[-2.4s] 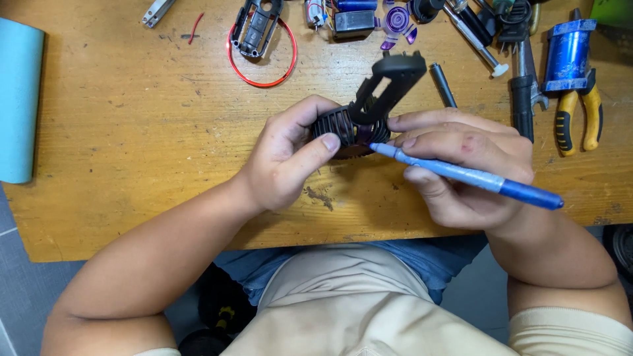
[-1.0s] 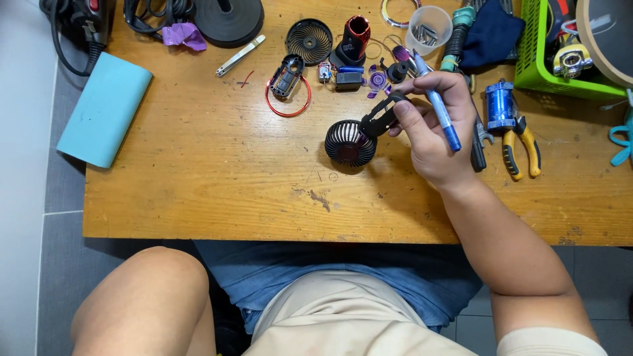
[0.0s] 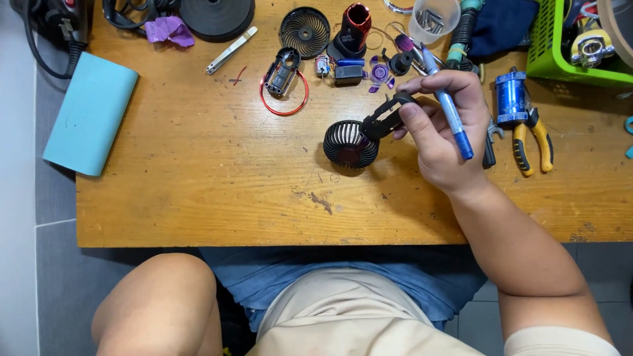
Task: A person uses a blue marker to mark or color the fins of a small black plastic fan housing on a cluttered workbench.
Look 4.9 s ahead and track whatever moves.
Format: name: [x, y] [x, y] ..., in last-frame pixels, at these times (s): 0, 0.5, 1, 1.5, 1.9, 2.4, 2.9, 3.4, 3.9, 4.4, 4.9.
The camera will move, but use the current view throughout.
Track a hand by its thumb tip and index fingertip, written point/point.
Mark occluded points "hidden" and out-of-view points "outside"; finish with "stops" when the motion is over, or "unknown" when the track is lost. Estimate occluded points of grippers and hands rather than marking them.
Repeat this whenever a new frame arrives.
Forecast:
black plastic fan housing: [358, 139] [355, 131] [355, 128] [339, 123] [336, 114] [334, 117] [334, 116] [336, 119] stops
blue marker: [447, 102] [457, 104] [465, 101] [427, 115] [426, 119] [418, 127] [434, 132] [446, 153] [431, 151] stops
right hand: [409, 103]/[425, 82] [418, 106]/[440, 86] [431, 102]/[450, 79] [387, 138]/[407, 105] [378, 143]/[405, 108] [372, 155]/[401, 118] [413, 135]/[421, 123] [405, 151]/[408, 133] [390, 147]/[392, 133] [386, 146]/[388, 132] [386, 144]/[387, 131]

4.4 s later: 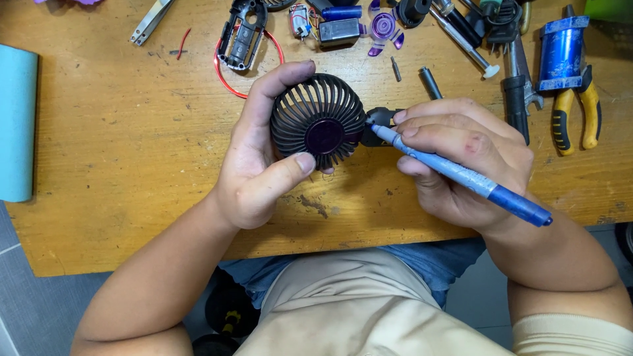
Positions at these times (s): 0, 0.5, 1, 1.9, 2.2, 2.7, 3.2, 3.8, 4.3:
black plastic fan housing: [327, 125] [327, 124] [326, 124] [330, 125] [327, 118] [324, 116] [326, 118] [330, 121] [325, 142]
blue marker: [460, 174] [460, 174] [460, 173] [465, 172] [456, 176] [448, 179] [462, 171] [480, 159] [478, 125]
left hand: [310, 160]/[308, 70] [309, 158]/[305, 69] [309, 158]/[305, 68] [312, 161]/[305, 77] [310, 154]/[297, 63] [311, 146]/[300, 59] [311, 151]/[299, 62] [315, 157]/[303, 63] [293, 144]/[315, 74]
right hand: [401, 166]/[403, 138] [401, 162]/[401, 137] [402, 163]/[402, 138] [406, 160]/[405, 137] [403, 164]/[402, 142] [392, 170]/[393, 144] [404, 159]/[405, 140] [419, 144]/[421, 123] [434, 127]/[437, 104]

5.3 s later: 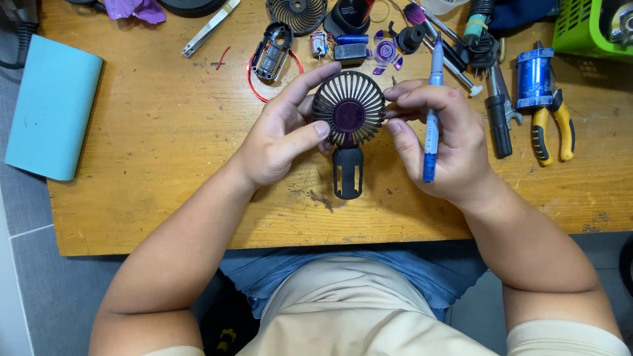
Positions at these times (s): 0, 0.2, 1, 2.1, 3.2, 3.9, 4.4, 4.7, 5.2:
black plastic fan housing: [348, 121] [352, 118] [355, 116] [369, 120] [373, 136] [373, 133] [378, 133] [376, 131] [373, 130]
blue marker: [433, 109] [438, 107] [437, 105] [506, 134] [523, 153] [515, 127] [503, 94] [500, 98] [497, 102]
left hand: [328, 126]/[338, 68] [334, 132]/[341, 69] [334, 132]/[342, 71] [341, 150]/[344, 99] [348, 157]/[359, 113] [346, 148]/[353, 106] [353, 148]/[352, 118] [352, 146]/[350, 117] [349, 141]/[347, 114]
right hand: [394, 122]/[404, 102] [401, 114]/[410, 97] [397, 113]/[409, 93] [484, 142]/[485, 96] [462, 153]/[446, 129] [453, 126]/[438, 109] [453, 91]/[443, 81] [449, 94]/[439, 83] [446, 96]/[437, 86]

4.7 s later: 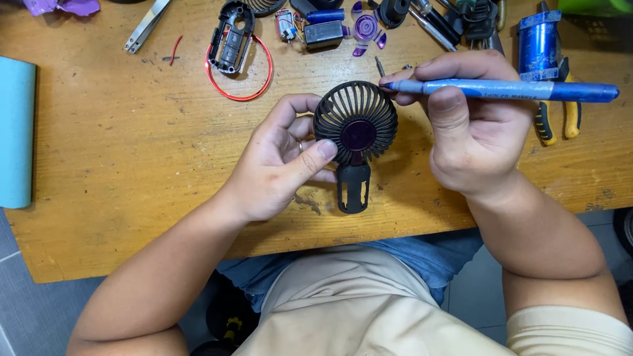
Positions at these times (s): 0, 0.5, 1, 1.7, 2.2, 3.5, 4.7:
blue marker: [500, 90] [496, 95] [493, 95] [488, 98] [486, 100] [485, 99] [481, 104]
left hand: [330, 149]/[326, 114] [326, 144]/[322, 110] [324, 142]/[321, 109] [320, 138]/[317, 107] stops
right hand: [438, 88]/[426, 72] [434, 91]/[424, 76] [432, 92]/[423, 74] [433, 94]/[427, 72] [429, 94]/[423, 73] [428, 95]/[423, 72] [420, 103]/[413, 81]

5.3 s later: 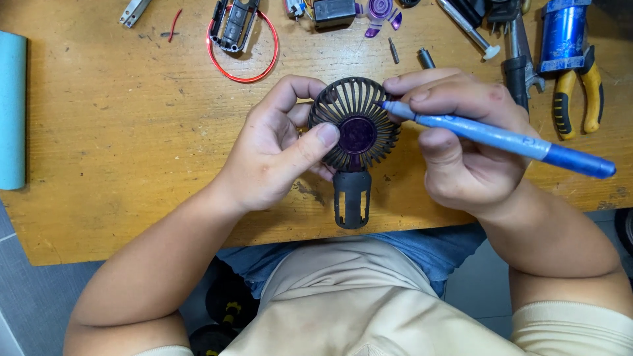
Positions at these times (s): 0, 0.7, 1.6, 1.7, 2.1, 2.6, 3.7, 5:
blue marker: [497, 137] [507, 167] [483, 176] [480, 174] [484, 177] [496, 167] [488, 166] [480, 167]
left hand: [332, 133]/[328, 101] [340, 146]/[330, 107] stops
right hand: [432, 133]/[419, 101] [432, 157]/[423, 122] [405, 161]/[405, 131] [406, 161]/[405, 131] [405, 163]/[403, 132] [415, 154]/[423, 125] [409, 153]/[416, 127] [401, 158]/[407, 131]

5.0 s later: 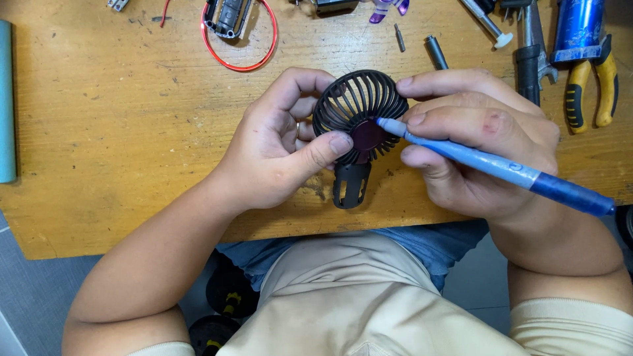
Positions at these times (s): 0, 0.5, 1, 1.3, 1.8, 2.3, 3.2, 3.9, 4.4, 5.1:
blue marker: [494, 164] [498, 163] [490, 164] [491, 162] [493, 164] [526, 157] [513, 185] [525, 187] [529, 191] [547, 207]
left hand: [346, 140]/[336, 95] [345, 140]/[336, 94] [346, 139]/[336, 95] [345, 140]/[337, 94] [346, 140]/[339, 94] [345, 147]/[339, 89] [344, 148]/[340, 89] [346, 151]/[343, 89] [346, 152]/[343, 90] [347, 161]/[345, 101]
right hand: [409, 154]/[415, 124] [410, 152]/[417, 123] [406, 154]/[412, 124] [406, 152]/[412, 122] [407, 154]/[413, 122] [438, 148]/[441, 117] [424, 164]/[433, 134] [430, 169]/[437, 138] [435, 173]/[443, 141] [454, 190]/[461, 157]

